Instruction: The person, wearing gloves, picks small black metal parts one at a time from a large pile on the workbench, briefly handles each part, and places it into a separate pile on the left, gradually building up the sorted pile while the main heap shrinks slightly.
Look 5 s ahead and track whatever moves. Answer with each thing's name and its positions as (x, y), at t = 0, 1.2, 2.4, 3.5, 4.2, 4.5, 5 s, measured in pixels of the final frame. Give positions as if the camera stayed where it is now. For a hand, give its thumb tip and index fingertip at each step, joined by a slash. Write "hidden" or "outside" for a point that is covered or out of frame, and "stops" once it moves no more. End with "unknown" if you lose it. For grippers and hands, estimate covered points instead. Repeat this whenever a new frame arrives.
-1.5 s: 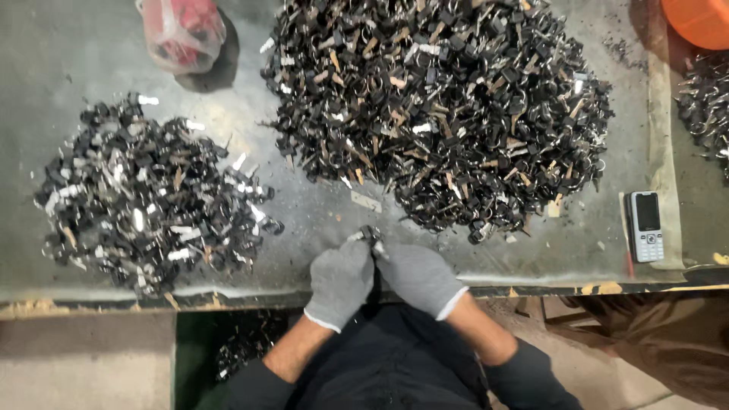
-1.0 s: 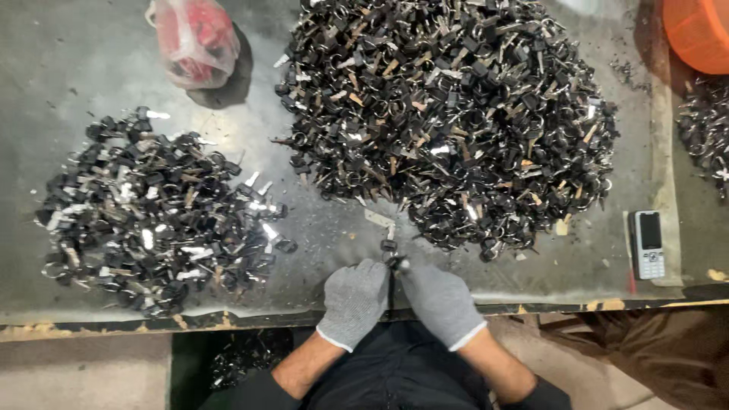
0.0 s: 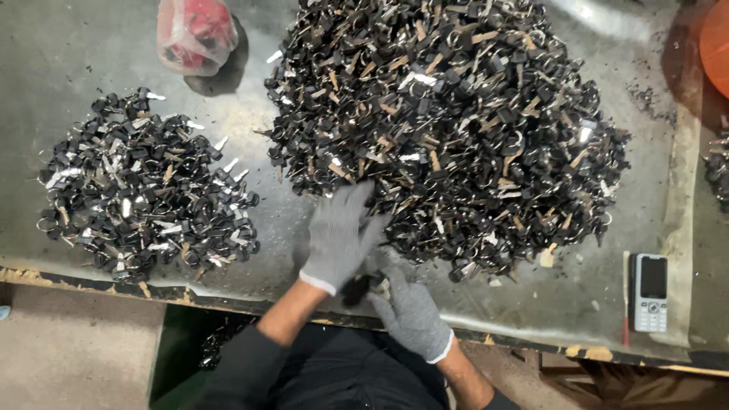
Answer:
small trimming knife with taped handle: (383, 286) (398, 274) (384, 266) (363, 256) (362, 259) stops
left hand: (381, 218)/(367, 188) (350, 261)/(347, 240) (345, 271)/(339, 240) (344, 266)/(351, 250) (339, 267)/(345, 247) (341, 272)/(334, 268) (340, 277)/(336, 276)
right hand: (375, 297)/(383, 263) (374, 285)/(391, 267) (376, 283)/(387, 270) (357, 278)/(369, 257) (354, 275)/(365, 262) (368, 282)/(376, 250) (363, 280)/(367, 253)

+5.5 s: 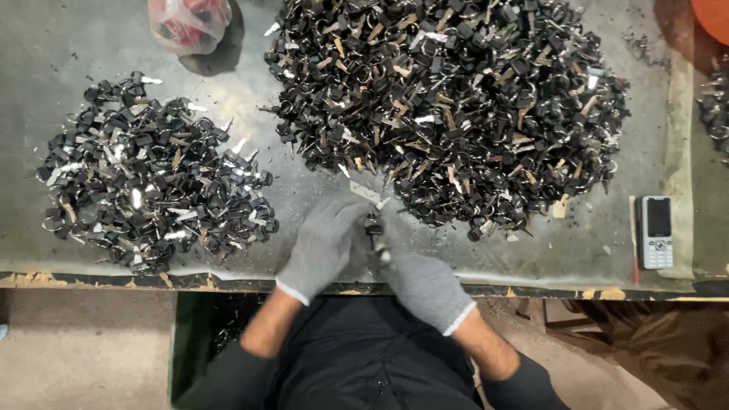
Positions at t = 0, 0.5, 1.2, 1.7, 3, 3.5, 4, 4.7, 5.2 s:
small trimming knife with taped handle: (383, 254) (397, 243) (377, 222) stops
black-headed keys on a ring: (374, 223) (375, 220) (370, 212) (372, 217) (380, 211) (380, 214) (376, 215) (379, 212) (377, 208)
left hand: (357, 222)/(366, 205) (368, 235)/(369, 215) (362, 236)/(365, 225) (362, 237)/(365, 227) (366, 237)/(370, 220) (365, 233)/(371, 218) (363, 234)/(369, 217) (366, 232)/(370, 217) (365, 231)/(368, 204)
right hand: (392, 271)/(396, 230) (400, 256)/(414, 242) (388, 240)/(395, 232) (395, 236)/(395, 224) (381, 242)/(391, 222) (395, 236)/(401, 223) (383, 246)/(391, 222) (387, 235)/(395, 195) (390, 240)/(391, 218)

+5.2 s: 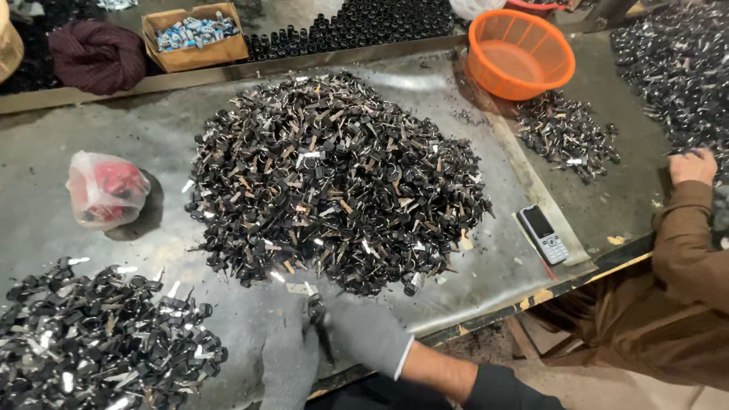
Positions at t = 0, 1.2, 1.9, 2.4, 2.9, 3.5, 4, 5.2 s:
small trimming knife with taped handle: (319, 312) (330, 313) (334, 327) (328, 312) (330, 321) (325, 316) (331, 318) (325, 310)
black-headed keys on a ring: (314, 301) (325, 303) (312, 310) (316, 305) (317, 317) (311, 316) hidden hidden
left hand: (310, 327)/(305, 301) (318, 337)/(313, 339) (308, 326)/(300, 327) (307, 329)/(302, 325) (308, 332)/(302, 330) (305, 332)/(301, 334) (270, 264)/(261, 256) (313, 327)/(316, 307)
right hand: (333, 326)/(329, 305) (327, 333)/(333, 321) (336, 335)/(331, 306) (327, 326)/(330, 303) (337, 334)/(334, 301) (328, 330)/(336, 313) (332, 333)/(335, 306) (339, 322)/(342, 317)

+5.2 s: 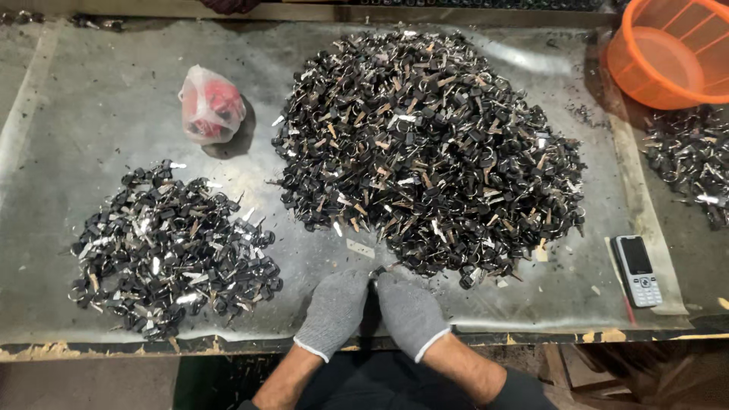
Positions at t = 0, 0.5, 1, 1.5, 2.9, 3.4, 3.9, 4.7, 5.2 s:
small trimming knife with taped handle: (377, 276) (378, 271) (374, 287) (375, 280) (369, 289) (372, 296) (377, 284) (385, 282) (368, 281)
left hand: (363, 288)/(371, 270) (360, 292)/(366, 280) (360, 291)/(365, 281) (361, 291)/(363, 274) (355, 297)/(365, 274) (360, 298)/(354, 290) (361, 296)/(356, 295) (362, 281)/(368, 262) (357, 287)/(356, 278)
right hand: (388, 291)/(391, 287) (387, 290)/(389, 272) (378, 297)/(388, 260) (381, 293)/(387, 284) (380, 302)/(381, 282) (386, 305)/(390, 299) (382, 298)/(387, 277) (388, 305)/(398, 284) (379, 293)/(387, 253)

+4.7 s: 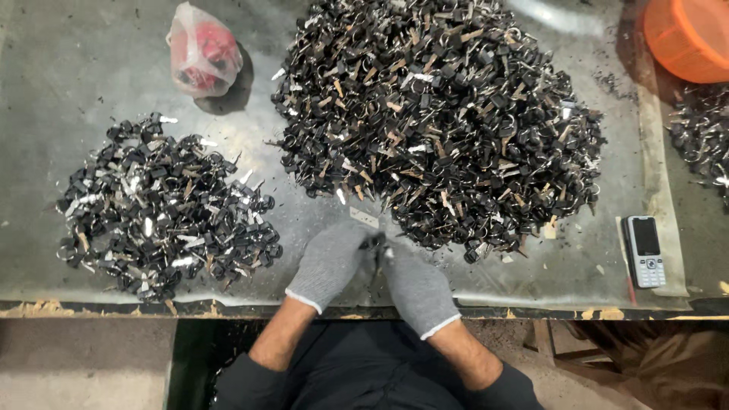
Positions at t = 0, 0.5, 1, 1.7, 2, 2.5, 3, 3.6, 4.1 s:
small trimming knife with taped handle: (387, 252) (370, 251) (370, 249) (377, 252) (378, 246) (372, 246) (366, 261) (377, 252) (393, 248)
black-headed keys on a ring: (375, 240) (365, 235) (364, 237) (373, 238) (365, 241) (360, 242) (365, 246) hidden hidden
left hand: (365, 250)/(371, 231) (358, 257)/(358, 247) (360, 259)/(365, 247) (356, 260)/(363, 238) (351, 260)/(354, 236) (351, 262)/(350, 241) (356, 269)/(354, 264) (320, 219)/(306, 204) (370, 257)/(376, 239)
right hand: (389, 275)/(400, 254) (381, 263)/(390, 223) (384, 263)/(389, 235) (373, 266)/(383, 239) (378, 261)/(386, 243) (369, 261)/(383, 223) (373, 272)/(375, 264) (375, 261)/(384, 255) (384, 259)/(396, 245)

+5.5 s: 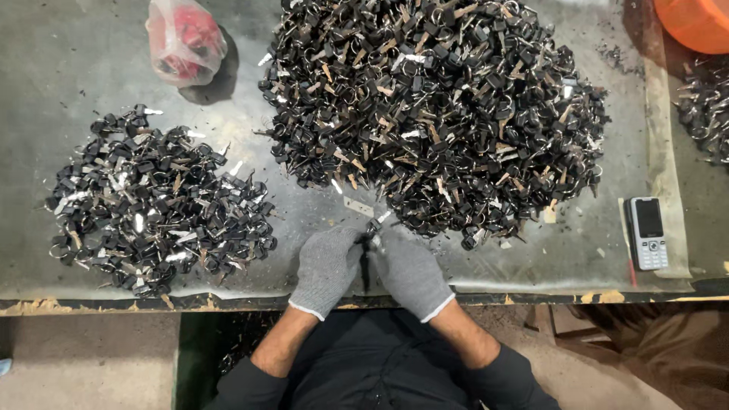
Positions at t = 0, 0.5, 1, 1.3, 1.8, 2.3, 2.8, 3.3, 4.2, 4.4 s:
small trimming knife with taped handle: (377, 241) (375, 243) (375, 237) (368, 245) (373, 251) (367, 269) (376, 241) (372, 233) (375, 233) (367, 237)
left hand: (361, 247)/(363, 234) (360, 251)/(365, 226) (354, 251)/(352, 219) (354, 251)/(361, 225) (358, 258)/(355, 253) (359, 243)/(357, 223) (356, 246)/(355, 223) (354, 242)/(356, 228) stops
right hand: (374, 257)/(385, 244) (384, 250)/(391, 229) (375, 249)/(380, 233) (370, 252)/(376, 230) (380, 260)/(389, 233) (370, 285)/(378, 241) (374, 256)/(385, 231) (382, 242)/(385, 206) (369, 245)/(376, 222) (373, 246)/(383, 215)

